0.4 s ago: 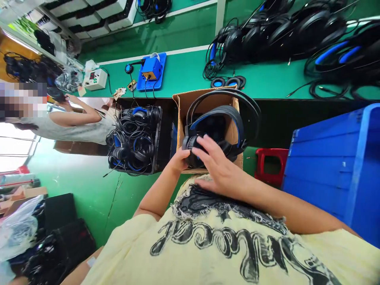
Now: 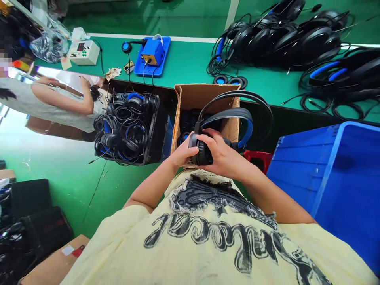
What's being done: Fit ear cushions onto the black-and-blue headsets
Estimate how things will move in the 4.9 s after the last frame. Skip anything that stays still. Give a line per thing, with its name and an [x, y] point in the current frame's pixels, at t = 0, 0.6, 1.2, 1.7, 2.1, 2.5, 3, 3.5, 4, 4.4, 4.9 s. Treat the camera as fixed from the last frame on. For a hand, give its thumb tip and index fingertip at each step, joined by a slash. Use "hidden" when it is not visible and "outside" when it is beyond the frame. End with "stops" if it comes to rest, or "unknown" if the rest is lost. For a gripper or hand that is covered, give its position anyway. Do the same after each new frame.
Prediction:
black-and-blue headset: [229, 128] [222, 119] [223, 116] [226, 110] [227, 112] [227, 114] [229, 114] [227, 116] [228, 116] [224, 118] [230, 129]
black-and-blue ear cushion: [202, 150] [224, 149] [228, 149] [205, 145] [203, 146] [204, 148] [205, 147] [203, 148] [202, 147] [201, 142] [198, 153]
left hand: [197, 148]/[203, 136] [193, 145]/[200, 130] [192, 153]/[198, 129] [193, 158]/[196, 131] [192, 164]/[195, 131] [194, 164]/[196, 131] [195, 164]/[194, 133] [195, 163]/[195, 132] [196, 163]/[194, 132] [198, 149]/[198, 131] [185, 151]/[205, 139]
right hand: [199, 165]/[196, 137] [243, 164]/[218, 122] [257, 168]/[211, 128] [202, 154]/[206, 126] [197, 162]/[200, 126] [198, 163]/[200, 130] [198, 162]/[202, 131] [197, 162]/[200, 132] [197, 162]/[201, 131] [194, 155]/[199, 129] [210, 154]/[208, 133]

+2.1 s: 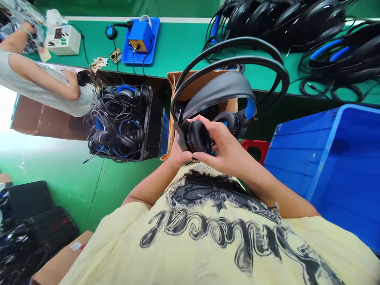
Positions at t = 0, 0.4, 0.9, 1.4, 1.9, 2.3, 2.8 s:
black-and-blue headset: [224, 99] [224, 101] [227, 101] [225, 104] [226, 103] [222, 106] [229, 118]
black-and-blue ear cushion: [200, 138] [201, 140] [202, 139] [200, 140] [200, 140] [198, 134] [195, 146]
left hand: [189, 158]/[191, 123] [191, 158]/[192, 123] [192, 157]/[190, 124] [192, 157]/[190, 124] [193, 156]/[190, 124] [195, 141]/[194, 123] [181, 145]/[202, 131]
right hand: [195, 155]/[196, 116] [196, 156]/[197, 121] [196, 155]/[198, 122] [195, 155]/[196, 123] [195, 155]/[197, 121] [191, 148]/[195, 121] [208, 146]/[205, 124]

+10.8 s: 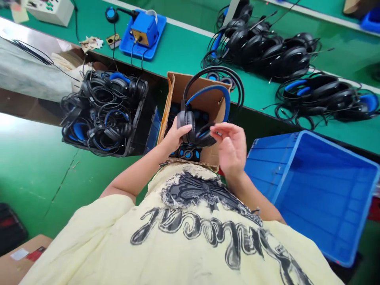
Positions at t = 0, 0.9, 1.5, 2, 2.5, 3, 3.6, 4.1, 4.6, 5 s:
black-and-blue headset: [208, 109] [211, 116] [215, 108] [217, 112] [219, 112] [226, 116] [230, 105] [247, 113] [261, 115] [241, 109]
black-and-blue ear cushion: [190, 127] [197, 127] [194, 124] [203, 129] [203, 134] [206, 136] [202, 117] [209, 125] [213, 127] [206, 128]
left hand: [190, 125]/[188, 118] [188, 110]/[200, 126] [180, 107]/[193, 120] [204, 147]/[196, 128] [202, 158]/[195, 126] [201, 159]/[197, 117] [218, 149]/[209, 129] [227, 170]/[224, 145] [233, 183]/[236, 149] [239, 166]/[233, 146]
right hand: [226, 138]/[222, 123] [197, 121]/[188, 117] [206, 128]/[200, 116] [200, 150]/[208, 151] [203, 153]/[215, 149] [200, 152]/[209, 152] [241, 138]/[230, 115] [270, 146]/[235, 128] [246, 151]/[228, 131] [263, 138]/[235, 135]

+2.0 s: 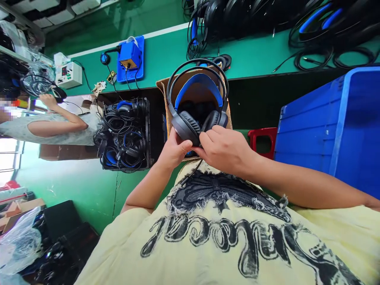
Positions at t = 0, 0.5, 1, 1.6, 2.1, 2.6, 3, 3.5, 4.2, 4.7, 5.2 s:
black-and-blue headset: [198, 103] [200, 102] [211, 102] [206, 91] [221, 92] [234, 89] [216, 91] [211, 105] [184, 100] [135, 87] hidden
black-and-blue ear cushion: [191, 124] [193, 130] [198, 130] [185, 113] [191, 120] [194, 120] [192, 123] [196, 120] [177, 131] [163, 105] [105, 85]
left hand: [193, 143]/[188, 125] [198, 154]/[185, 124] [202, 155]/[183, 115] [211, 140]/[197, 123] [224, 160]/[210, 135] [230, 173]/[218, 137] [236, 153]/[224, 132] [229, 144]/[220, 120] [182, 144]/[173, 122] [156, 114]/[150, 116] unknown
right hand: [193, 146]/[205, 145] [197, 149]/[213, 140] [196, 148]/[209, 144] [225, 122]/[216, 100] [258, 120]/[220, 113] [234, 134]/[215, 117] [251, 113]/[226, 119] [249, 81]/[234, 104] [199, 150]/[202, 131] [212, 109]/[211, 95] [181, 128]/[181, 127]

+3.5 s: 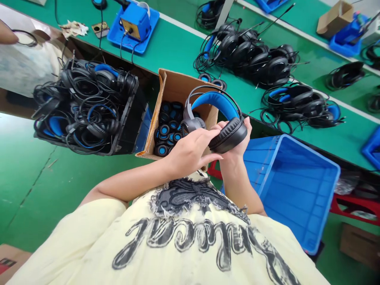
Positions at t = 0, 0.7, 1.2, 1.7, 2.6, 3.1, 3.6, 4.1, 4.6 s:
black-and-blue headset: [215, 119] [206, 105] [176, 68] hidden [65, 121] [45, 108] hidden hidden hidden
black-and-blue ear cushion: [197, 126] [185, 130] [191, 101] [160, 47] hidden hidden hidden hidden hidden
large blue plastic crate: [291, 190] [291, 190] [291, 190] [291, 190] [291, 190] [291, 190] [291, 190] [291, 190] [281, 189]
left hand: [220, 158]/[222, 135] [180, 144]/[172, 118] [184, 107]/[171, 105] unknown
right hand: [247, 114]/[230, 126] [201, 156]/[209, 139] [209, 122]/[211, 110] [173, 127]/[173, 126] [68, 104]/[68, 112] [49, 117]/[59, 114] [231, 161]/[233, 158] [281, 183]/[280, 184] [295, 228]/[307, 240]

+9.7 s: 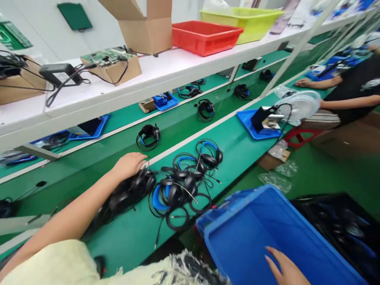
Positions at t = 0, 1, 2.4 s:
left hand: [144, 162]/[146, 159] outside outside

